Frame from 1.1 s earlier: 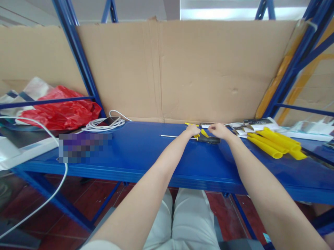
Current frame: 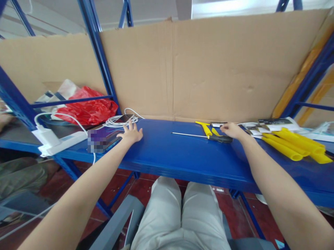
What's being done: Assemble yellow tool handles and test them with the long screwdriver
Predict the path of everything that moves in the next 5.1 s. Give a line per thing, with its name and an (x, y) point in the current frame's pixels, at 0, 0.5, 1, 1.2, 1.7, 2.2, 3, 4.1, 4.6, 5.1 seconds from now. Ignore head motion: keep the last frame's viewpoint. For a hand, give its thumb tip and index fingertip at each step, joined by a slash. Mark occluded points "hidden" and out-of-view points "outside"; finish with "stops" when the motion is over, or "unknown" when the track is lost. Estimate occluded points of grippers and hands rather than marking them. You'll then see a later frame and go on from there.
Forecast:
yellow T-shaped tool handle: hidden hidden hidden hidden hidden hidden (202, 124) (190, 124) (178, 127) (183, 134)
black and white packaging card: hidden hidden hidden hidden hidden hidden (198, 114) (192, 120) (206, 117) (229, 118)
left hand: (142, 127)/(136, 122) (144, 122)/(139, 118) (189, 120)/(185, 110) (190, 122)/(189, 113) (187, 127)/(189, 119) (188, 127)/(191, 119) (200, 123)/(200, 118) (174, 114)/(181, 114) (175, 121)/(167, 116) (185, 127)/(184, 122)
right hand: (222, 129)/(219, 132) (254, 116)/(253, 118) unknown

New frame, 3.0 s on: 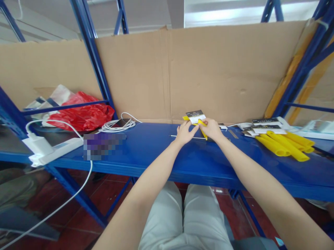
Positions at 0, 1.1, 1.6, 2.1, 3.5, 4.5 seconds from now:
yellow T-shaped tool handle: (200, 126) (188, 127) (176, 130) (182, 136) (185, 137) (180, 141)
long screwdriver with black and yellow grip: (201, 138) (201, 138) (201, 138) (201, 138) (201, 138) (211, 137)
black and white packaging card: (196, 117) (190, 123) (203, 120) (225, 120) (217, 127) (217, 127)
left hand: (197, 126)/(197, 120) (172, 117)/(179, 117) (173, 124)/(165, 119) (183, 130)/(181, 125) (186, 129)/(188, 127) (186, 132)/(188, 131)
right hand: (198, 124)/(198, 124) (196, 120)/(201, 125) (210, 118)/(213, 119) (230, 118)/(233, 117) (223, 120)/(224, 116) (218, 141)/(215, 141)

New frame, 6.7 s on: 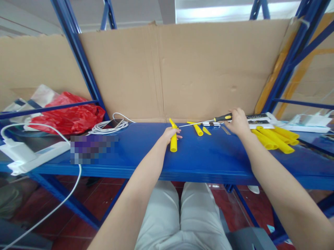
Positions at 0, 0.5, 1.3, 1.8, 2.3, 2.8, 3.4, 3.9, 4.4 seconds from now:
right hand: (224, 119)/(225, 112) (221, 124)/(229, 116) (228, 111)/(232, 114) (229, 110)/(231, 110) (228, 111)/(233, 112) (227, 107)/(230, 110) (226, 107)/(233, 114) (229, 110)/(231, 112) (228, 108)/(233, 115)

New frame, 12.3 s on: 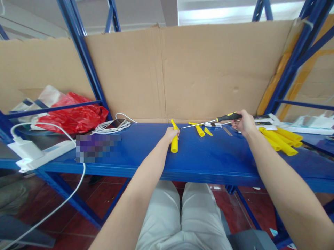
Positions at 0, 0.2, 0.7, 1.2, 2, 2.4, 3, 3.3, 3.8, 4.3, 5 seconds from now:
yellow T-shaped tool handle: (175, 139) (175, 139) (176, 137) (183, 139) (189, 142) (187, 140) (187, 140) (188, 140) (202, 134) (215, 129) (182, 129)
long screwdriver with black and yellow grip: (220, 119) (220, 119) (201, 132) (193, 137) stops
left hand: (179, 134)/(179, 131) (178, 133)/(180, 131) (181, 131)/(181, 128) (189, 134)/(189, 132) (197, 137)/(197, 134) (193, 135)/(193, 133) (193, 134)/(193, 132) (195, 134)/(195, 131) (210, 129)/(210, 127) (220, 126)/(221, 124) (189, 125)/(189, 120)
right hand: (234, 110)/(234, 112) (234, 108)/(236, 113) (211, 132)/(212, 128) (199, 133)/(199, 131) (201, 129)/(200, 130) (218, 124)/(215, 125) (223, 131)/(221, 131) (224, 130)/(222, 130) (227, 125)/(226, 126) (227, 126)/(225, 126) (219, 132)/(212, 133)

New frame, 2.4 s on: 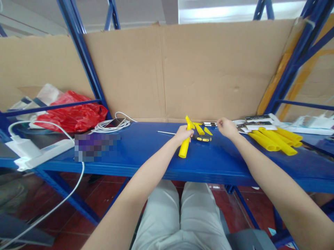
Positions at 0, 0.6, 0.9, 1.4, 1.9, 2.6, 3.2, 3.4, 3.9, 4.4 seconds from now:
yellow T-shaped tool handle: (186, 140) (186, 139) (188, 140) (202, 133) (215, 129) (182, 129) (177, 137) stops
left hand: (192, 135)/(192, 132) (193, 134)/(192, 131) (195, 133)/(194, 131) (210, 129)/(210, 126) (220, 126)/(221, 124) (188, 124)/(189, 120) (181, 132)/(178, 125) (181, 133)/(180, 125) (180, 133)/(178, 124) (179, 132)/(177, 124)
right hand: (218, 123)/(215, 124) (222, 131)/(221, 131) (223, 129)/(222, 130) (227, 125)/(226, 126) (227, 125)/(225, 126) (219, 132)/(212, 132) (221, 132)/(214, 132) (219, 131)/(215, 131) (215, 123)/(215, 128) (201, 142)/(206, 140)

